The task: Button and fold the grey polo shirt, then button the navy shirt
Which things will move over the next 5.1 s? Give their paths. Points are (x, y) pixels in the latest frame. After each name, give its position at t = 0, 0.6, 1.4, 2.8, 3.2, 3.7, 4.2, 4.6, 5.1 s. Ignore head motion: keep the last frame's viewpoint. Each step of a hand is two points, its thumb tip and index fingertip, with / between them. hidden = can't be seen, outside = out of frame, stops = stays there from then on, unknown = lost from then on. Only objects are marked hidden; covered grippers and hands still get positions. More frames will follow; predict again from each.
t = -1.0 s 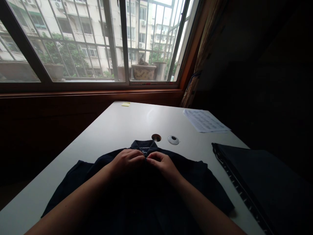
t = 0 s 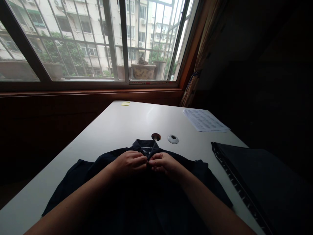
left hand: (146, 166)/(144, 168) (145, 160)/(144, 161) (147, 158)/(146, 160) (148, 156)/(147, 159) (146, 158)/(145, 158) (144, 159)/(144, 162) (143, 158)/(145, 159) (145, 156)/(145, 157) (146, 157)/(144, 159)
right hand: (148, 163)/(150, 164) (145, 163)/(149, 164) (146, 161)/(148, 161) (146, 160)/(148, 160) (146, 160)/(147, 161) (147, 161)/(147, 162) (146, 160)/(148, 159) stops

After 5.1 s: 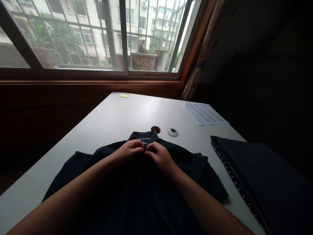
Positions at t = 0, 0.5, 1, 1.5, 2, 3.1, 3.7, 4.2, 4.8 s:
left hand: (145, 149)/(144, 152) (140, 144)/(140, 146) (139, 158)/(143, 158) (138, 161)/(143, 156) (137, 159)/(141, 157) (139, 164)/(138, 163) (140, 165)/(140, 163) (139, 164)/(141, 164) (141, 162)/(139, 164)
right hand: (146, 152)/(147, 152) (151, 149)/(149, 148) (149, 153)/(149, 154) (143, 172)/(147, 163) (148, 163)/(147, 164) (144, 164)/(148, 163) (152, 162)/(149, 162) (149, 160)/(149, 161) (148, 161)/(147, 162)

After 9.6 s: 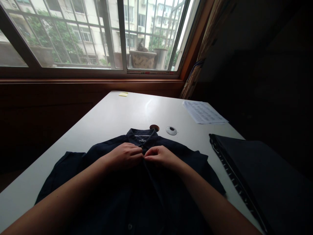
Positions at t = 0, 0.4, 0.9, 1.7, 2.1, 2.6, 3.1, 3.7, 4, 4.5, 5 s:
left hand: (142, 159)/(140, 160) (142, 159)/(138, 160) (142, 158)/(137, 160) (142, 159)/(138, 161) (142, 158)/(136, 161) (141, 158)/(136, 161) (142, 158)/(137, 161) (139, 161)/(141, 163) (136, 163)/(141, 165) (138, 161)/(142, 162) (141, 162)/(141, 159)
right hand: (145, 159)/(144, 159) (145, 159)/(145, 159) (145, 160)/(145, 160) (145, 161)/(146, 160) (145, 161)/(146, 161) (145, 162)/(146, 161) (145, 162)/(145, 160) (146, 162)/(146, 161) (147, 156)/(146, 157) (149, 152)/(149, 153) (149, 152)/(149, 153)

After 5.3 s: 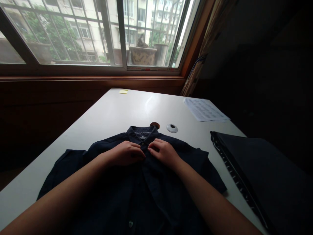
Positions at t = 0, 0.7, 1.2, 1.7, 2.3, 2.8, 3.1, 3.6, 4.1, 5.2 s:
left hand: (141, 159)/(144, 159) (141, 159)/(144, 158) (141, 160)/(144, 162) (140, 152)/(145, 152) (141, 152)/(140, 154) (140, 158)/(141, 159) stops

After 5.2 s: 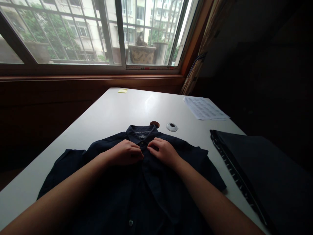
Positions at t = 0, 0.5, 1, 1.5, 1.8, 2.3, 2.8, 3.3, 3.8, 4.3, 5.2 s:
left hand: (140, 158)/(143, 159) (139, 158)/(143, 159) (140, 158)/(143, 158) (140, 158)/(144, 157) (140, 158)/(143, 157) (140, 159)/(143, 156) (140, 158)/(144, 157) (141, 157)/(143, 157) (141, 156)/(141, 156) (141, 155)/(141, 156) (137, 154)/(136, 156)
right hand: (149, 148)/(149, 149) (149, 148)/(149, 149) (149, 149)/(149, 149) (149, 149)/(149, 149) (149, 149)/(149, 149) (149, 149)/(149, 149) (149, 149)/(149, 149) (150, 148)/(149, 149) (150, 147)/(150, 148) (150, 152)/(147, 148) (147, 173)/(153, 173)

